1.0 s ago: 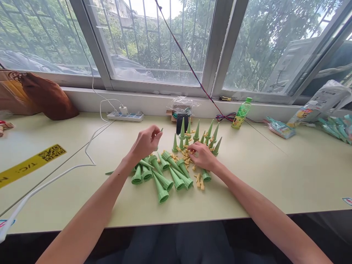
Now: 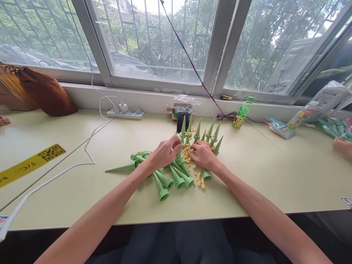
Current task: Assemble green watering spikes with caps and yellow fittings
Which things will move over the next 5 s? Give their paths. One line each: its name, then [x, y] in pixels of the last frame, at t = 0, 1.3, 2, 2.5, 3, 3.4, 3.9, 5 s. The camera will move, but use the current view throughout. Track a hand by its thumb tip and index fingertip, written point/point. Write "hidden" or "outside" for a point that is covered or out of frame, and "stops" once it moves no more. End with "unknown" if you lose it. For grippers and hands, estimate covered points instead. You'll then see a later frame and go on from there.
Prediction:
right hand: [189, 153]/[190, 150] [190, 152]/[190, 153] [192, 146]/[190, 148] [188, 149]/[187, 152] [186, 152]/[186, 156] [185, 152]/[187, 156] [186, 151]/[188, 157] [189, 148]/[194, 155]

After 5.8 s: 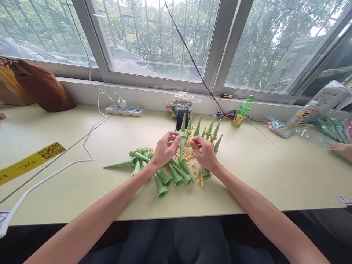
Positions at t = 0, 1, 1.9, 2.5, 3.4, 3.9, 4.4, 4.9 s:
green watering spike: [183, 143] [185, 145] [182, 149] [179, 149] [184, 144] [188, 141] [186, 144] [189, 148]
left hand: [182, 137]/[181, 137] [185, 143]/[184, 137] [185, 139]/[183, 138] [184, 138]/[180, 140] [189, 148]/[186, 141] [182, 138]/[181, 155] [182, 137]/[186, 159] [187, 144]/[184, 161]
right hand: [191, 141]/[190, 145] [193, 140]/[197, 150] [190, 143]/[192, 151] [186, 148]/[186, 146] [191, 142]/[197, 153] [198, 138]/[200, 149] [194, 142]/[194, 148] [194, 140]/[195, 148]

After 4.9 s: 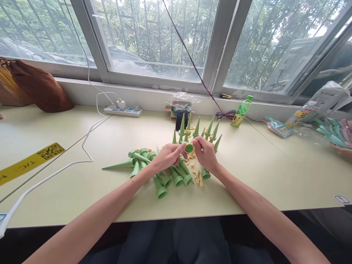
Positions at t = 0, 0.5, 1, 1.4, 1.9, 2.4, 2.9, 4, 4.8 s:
green watering spike: [189, 148] [186, 143] [186, 146] [189, 142] [189, 147] [187, 148] [186, 144] [187, 148] [191, 141]
left hand: [187, 144]/[184, 161] [192, 153]/[186, 155] [186, 150]/[190, 145] [185, 141]/[184, 146] [189, 146]/[186, 151] [190, 151]/[185, 143] [190, 150]/[187, 139] [186, 143]/[185, 157] [187, 144]/[187, 141]

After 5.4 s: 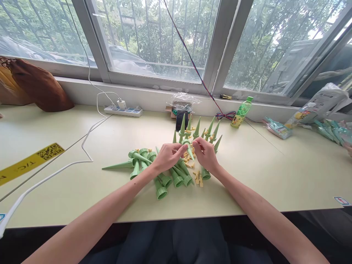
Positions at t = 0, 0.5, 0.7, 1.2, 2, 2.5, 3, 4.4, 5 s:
left hand: [190, 147]/[184, 158] [188, 150]/[188, 144] [187, 148]/[188, 142] [187, 145]/[181, 161] [189, 151]/[190, 143] [189, 146]/[182, 158] [191, 153]/[187, 147] [191, 153]/[189, 148] [188, 149]/[189, 145]

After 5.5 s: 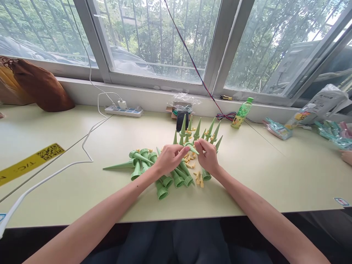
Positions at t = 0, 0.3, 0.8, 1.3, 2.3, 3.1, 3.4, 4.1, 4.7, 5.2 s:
left hand: [190, 148]/[182, 161] [191, 149]/[185, 158] [193, 154]/[187, 148] [185, 152]/[189, 149] [193, 153]/[186, 158] [189, 154]/[191, 150] [187, 154]/[191, 148] [187, 142]/[185, 148] [193, 152]/[186, 153] [186, 151]/[190, 149]
right hand: [197, 142]/[199, 152] [197, 142]/[198, 152] [195, 142]/[201, 152] [194, 143]/[201, 153] [195, 143]/[200, 153] [193, 143]/[195, 148] [192, 143]/[194, 146] [195, 141]/[196, 145] [194, 142]/[196, 147] [192, 142]/[195, 147]

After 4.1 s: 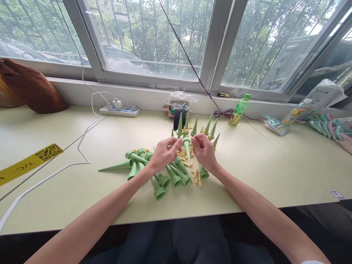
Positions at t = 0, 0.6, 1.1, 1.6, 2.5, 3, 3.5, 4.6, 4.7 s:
left hand: [183, 141]/[182, 147] [190, 151]/[183, 152] [183, 150]/[188, 148] [185, 142]/[182, 155] [187, 152]/[187, 149] [187, 151]/[187, 149] [189, 150]/[183, 152] [188, 147]/[185, 150] [188, 147]/[185, 149]
right hand: [192, 139]/[194, 143] [191, 141]/[193, 146] [189, 141]/[192, 146] [191, 141]/[193, 145] [189, 141]/[193, 146] [187, 141]/[191, 146] [187, 142]/[191, 147] [184, 146]/[187, 146] [182, 149]/[186, 146]

